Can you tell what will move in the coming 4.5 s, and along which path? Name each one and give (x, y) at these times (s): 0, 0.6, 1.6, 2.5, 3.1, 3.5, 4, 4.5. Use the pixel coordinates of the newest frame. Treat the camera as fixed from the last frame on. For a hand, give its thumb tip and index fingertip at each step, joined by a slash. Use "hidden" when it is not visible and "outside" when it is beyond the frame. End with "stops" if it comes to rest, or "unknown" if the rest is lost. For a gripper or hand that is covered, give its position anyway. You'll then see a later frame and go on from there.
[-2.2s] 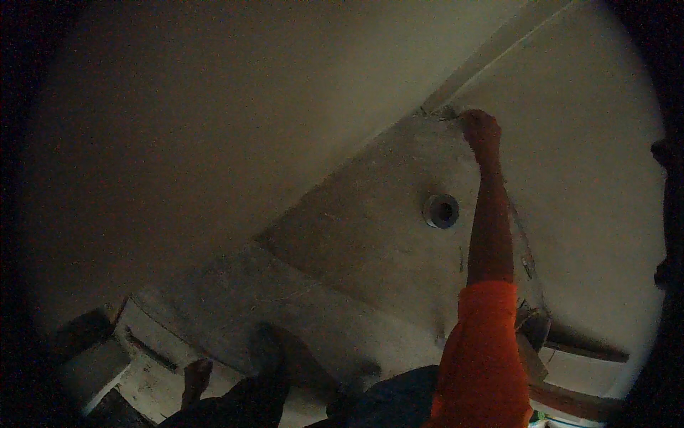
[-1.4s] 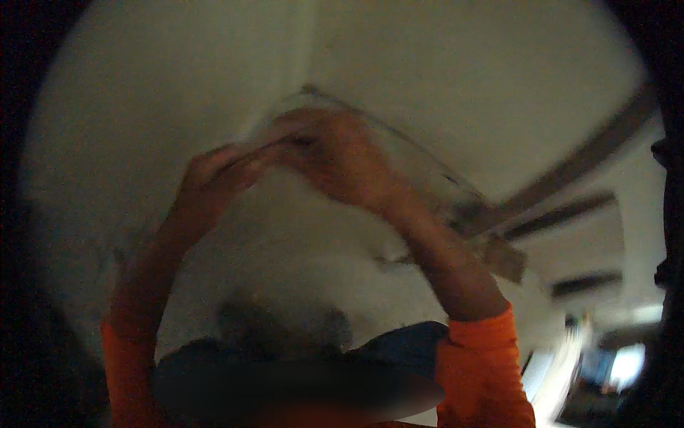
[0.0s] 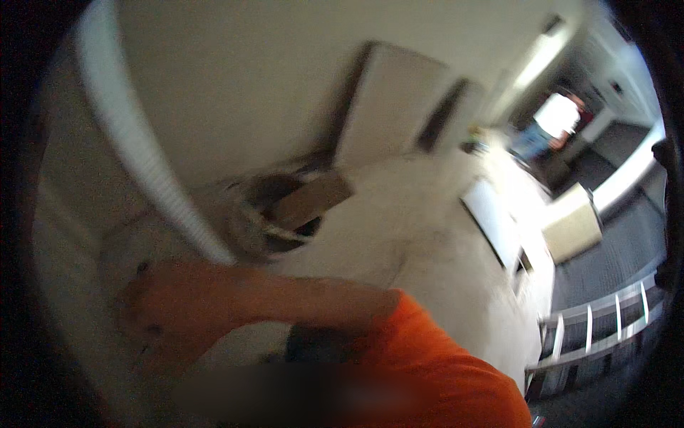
thin white string: hidden hidden outside hidden hidden hidden (187, 368) hidden
right hand: (169, 347)/(161, 322) (215, 323)/(210, 321) (172, 241)/(168, 224) (199, 367)/(186, 365) (172, 314)/(172, 314) (168, 298)/(169, 295) (158, 306)/(161, 303) (163, 293)/(160, 291)

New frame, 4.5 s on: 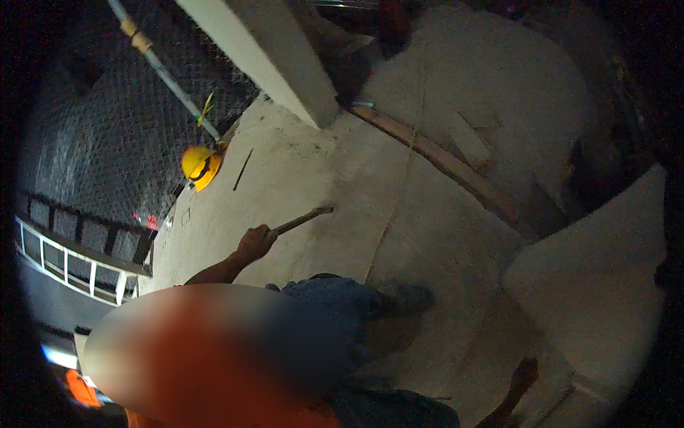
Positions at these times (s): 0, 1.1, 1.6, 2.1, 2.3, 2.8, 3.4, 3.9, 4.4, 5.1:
short sledge hammer with wooden handle: (298, 221) (365, 243) (448, 299) (490, 342) (505, 397) (480, 392) (466, 402) (466, 402) (466, 402) (481, 399)
long thin steel chisel: (243, 170) (243, 170) (247, 171) (251, 191) (257, 203) (432, 287) (516, 374) (483, 367) (487, 369) (499, 362)
left hand: (277, 236)/(269, 235) (301, 236)/(316, 231) (247, 195)/(242, 191) (246, 209)/(249, 210) (256, 229)/(261, 228) (370, 277)/(373, 272) (498, 321)/(502, 312) (502, 315)/(503, 309) (514, 331)/(517, 324) (518, 350)/(522, 339)
right hand: (525, 362)/(528, 359) (366, 222)/(372, 220) (443, 302)/(449, 294) (475, 351)/(489, 350) (490, 397)/(494, 407) (487, 393)/(494, 395) (505, 360)/(510, 364) (472, 361)/(478, 362) (478, 363)/(482, 362) (483, 392)/(490, 396)

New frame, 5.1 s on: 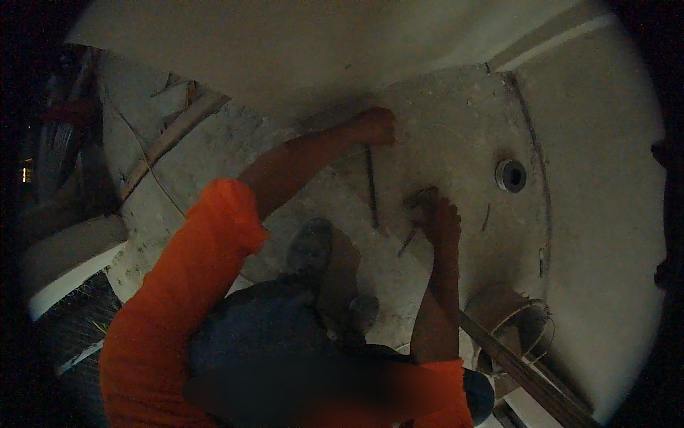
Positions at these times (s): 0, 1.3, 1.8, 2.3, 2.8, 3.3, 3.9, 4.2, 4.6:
short sledge hammer with wooden handle: (433, 216) (453, 214) (453, 214) (453, 214) (453, 214) (453, 214) (453, 214) (468, 203) (446, 167)
round spool of string line: (511, 175) (543, 216) (548, 198) (556, 197) (519, 173) (478, 135) (454, 106) stops
thin white string: hidden (499, 149) (467, 118) (458, 128) (447, 140) (384, 133) (381, 148) hidden hidden
left hand: (395, 142)/(387, 130) (487, 107)/(475, 108) (518, 109)/(510, 108) (521, 95)/(518, 94) (401, 108)/(393, 106) (317, 135)/(317, 129) (360, 151)/(359, 146) (384, 147)/(376, 145) (396, 136)/(381, 133)
right hand: (423, 211)/(437, 204) (529, 205)/(549, 213) (559, 207)/(547, 201) (559, 201)/(553, 199) (530, 179)/(521, 170) (491, 152)/(485, 141) (441, 153)/(455, 139) (462, 195)/(479, 200) (431, 178)/(442, 158)

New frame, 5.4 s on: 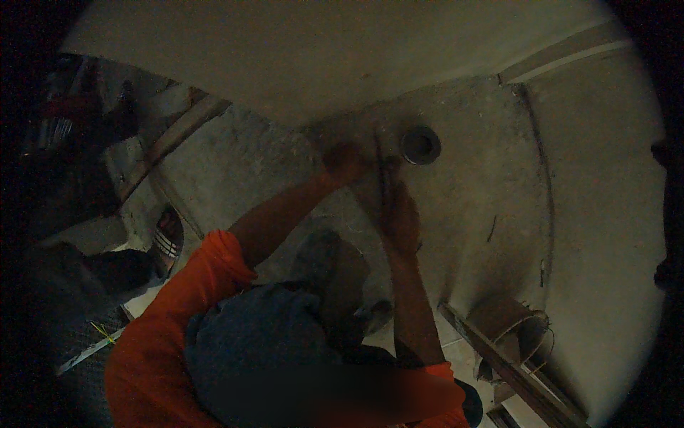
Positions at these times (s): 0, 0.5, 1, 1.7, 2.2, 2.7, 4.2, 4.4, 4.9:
short sledge hammer with wooden handle: (397, 195) (405, 194) (405, 213) (411, 225) (411, 225) (411, 225) (411, 225) (415, 203) (454, 201)
round spool of string line: (420, 144) (420, 144) (420, 144) (420, 144) (418, 165) (440, 136) (531, 252) stops
left hand: (371, 165)/(357, 158) (374, 168)/(360, 165) (382, 182)/(377, 177) (359, 164)/(357, 167) (346, 131)/(351, 137) (363, 115)/(367, 121) (400, 148)/(399, 152) (397, 131)/(398, 138) (438, 135)/(438, 135)
right hand: (384, 199)/(396, 176) (397, 204)/(408, 183) (399, 219)/(410, 206) (394, 172)/(394, 163) (398, 187)/(409, 176) (426, 147)/(438, 125) (420, 226)/(432, 221) (393, 221)/(408, 215) (455, 220)/(463, 215)

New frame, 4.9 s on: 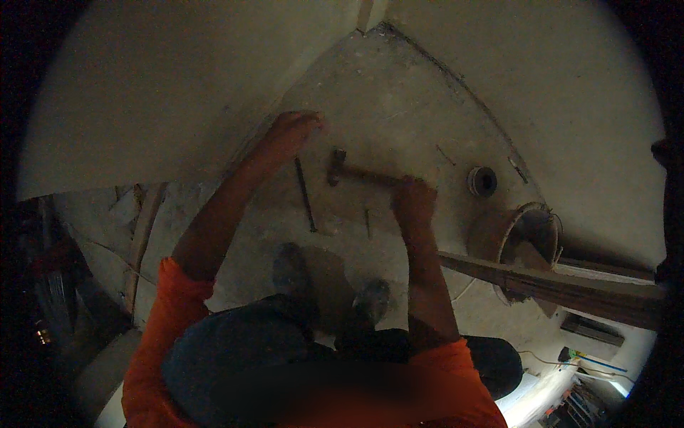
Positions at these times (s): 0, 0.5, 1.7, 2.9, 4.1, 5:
short sledge hammer with wooden handle: (374, 178) (407, 203) stops
thin white string: hidden hidden (335, 127) (342, 112) hidden hidden
long metal nail: (368, 223) (373, 207) (395, 70) hidden hidden hidden
left hand: (316, 131)/(322, 130) (323, 136)/(334, 137) (266, 222)/(272, 202) (232, 233)/(222, 216) (288, 313)/(281, 299) (254, 305)/(241, 290)
right hand: (397, 192)/(403, 184) (368, 223)/(373, 213) (392, 73)/(398, 69) (402, 47)/(410, 43) (450, 83)/(451, 73) (428, 62)/(432, 57)

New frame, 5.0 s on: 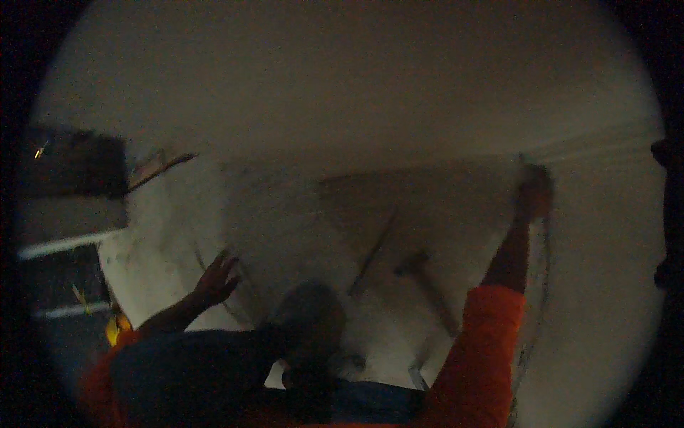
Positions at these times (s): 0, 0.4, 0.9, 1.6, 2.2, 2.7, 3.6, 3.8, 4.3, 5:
thin white string: hidden (446, 187) (445, 192) (471, 217) (516, 279) (482, 277) (442, 253) (440, 261) (430, 253) (422, 243)
long metal nail: hidden hidden hidden hidden (510, 313) (486, 308) (455, 287) (453, 288) (450, 282) (450, 277)
left hand: (237, 280)/(235, 258) (228, 282)/(227, 261) (226, 285)/(224, 263) (380, 231)/(392, 210) (516, 282)/(508, 263) (480, 281)/(473, 272) (443, 236)/(445, 224) (432, 258)/(447, 243) (421, 241)/(417, 229) (405, 228)/(403, 212)
right hand: (530, 180)/(537, 177) (526, 174)/(535, 173) (531, 181)/(541, 176) (547, 214)/(550, 221) (514, 286)/(519, 296) (484, 286)/(495, 288) (447, 272)/(451, 266) (442, 279)/(446, 271) (436, 278)/(438, 271) (438, 272)/(436, 267)

